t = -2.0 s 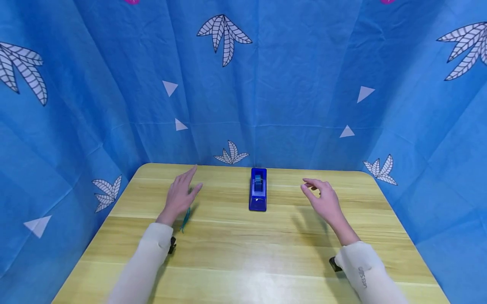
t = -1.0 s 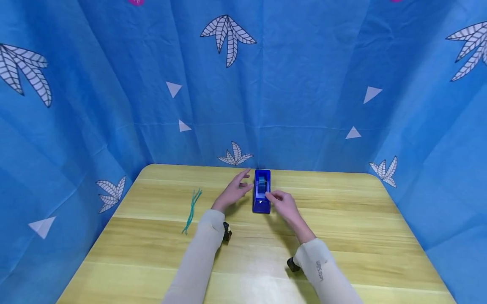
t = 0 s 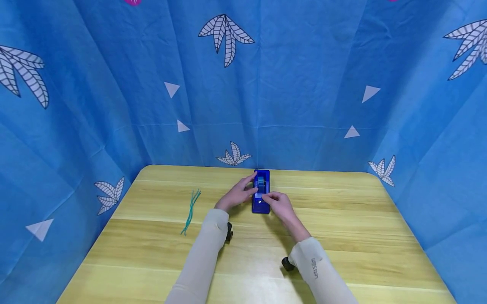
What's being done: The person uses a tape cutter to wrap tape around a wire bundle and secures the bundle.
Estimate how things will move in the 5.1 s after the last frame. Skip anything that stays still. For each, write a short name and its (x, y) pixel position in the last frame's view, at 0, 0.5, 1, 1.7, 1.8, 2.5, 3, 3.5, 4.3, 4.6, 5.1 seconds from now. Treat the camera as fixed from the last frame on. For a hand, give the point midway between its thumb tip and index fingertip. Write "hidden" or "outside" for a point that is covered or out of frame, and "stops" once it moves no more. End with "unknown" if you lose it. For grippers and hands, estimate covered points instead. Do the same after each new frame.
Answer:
right hand: (264, 196) (266, 196) (267, 196) (265, 195) (265, 194) (267, 193) (267, 194) (266, 196) (266, 199) (266, 202) (266, 207)

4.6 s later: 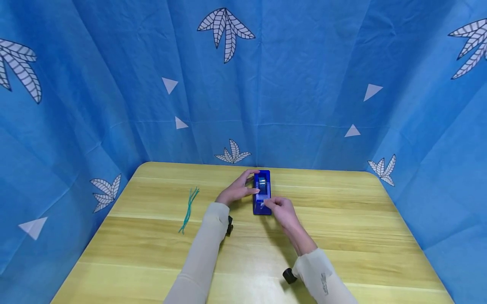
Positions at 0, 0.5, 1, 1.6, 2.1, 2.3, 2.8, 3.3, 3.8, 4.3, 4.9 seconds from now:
clear tape strip: (263, 198) (262, 202) (263, 204) (263, 208) (263, 211) (263, 212) (263, 217) (264, 221) (264, 223) (264, 226) (264, 230)
right hand: (266, 201) (265, 206) (266, 211) (266, 218) (266, 223) (265, 226) (267, 233) (267, 243) (267, 245) (266, 253) (268, 261)

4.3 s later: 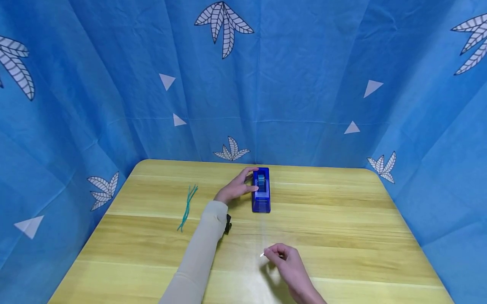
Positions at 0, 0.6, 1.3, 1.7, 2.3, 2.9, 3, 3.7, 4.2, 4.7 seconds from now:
clear tape strip: (263, 225) (263, 229) (264, 233) stops
left hand: (259, 177) (259, 177) (259, 177) (259, 177) (259, 177) (238, 180) (228, 181) (187, 204) (189, 212) (190, 212)
right hand: (265, 251) (267, 259) (266, 268) stops

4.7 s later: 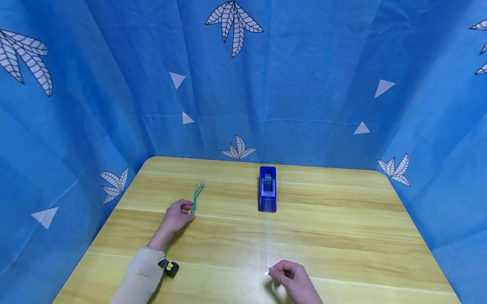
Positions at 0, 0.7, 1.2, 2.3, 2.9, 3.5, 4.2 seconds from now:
green wire bundle: (195, 203) (200, 203) (202, 208) (210, 209) stops

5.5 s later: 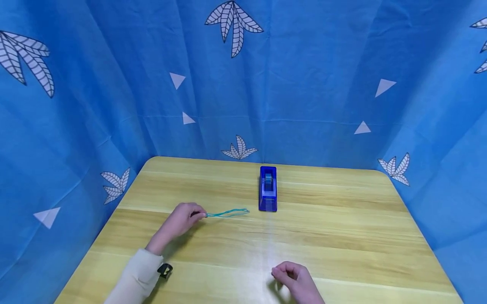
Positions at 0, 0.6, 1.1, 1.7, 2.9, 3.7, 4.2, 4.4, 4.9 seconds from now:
green wire bundle: (225, 214) (242, 226) (259, 238) (271, 246) (281, 260) stops
left hand: (208, 215) (224, 227) (239, 236) (250, 243) (257, 256) (257, 259) stops

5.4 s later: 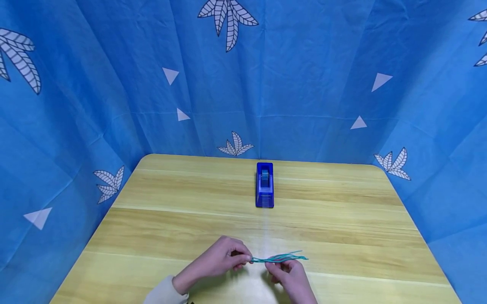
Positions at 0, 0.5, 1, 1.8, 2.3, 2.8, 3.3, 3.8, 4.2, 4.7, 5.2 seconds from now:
right hand: (268, 263) (265, 259) (264, 258) (266, 254) (267, 253) (268, 251) (267, 254) (266, 253) (266, 254) (266, 254) (269, 250)

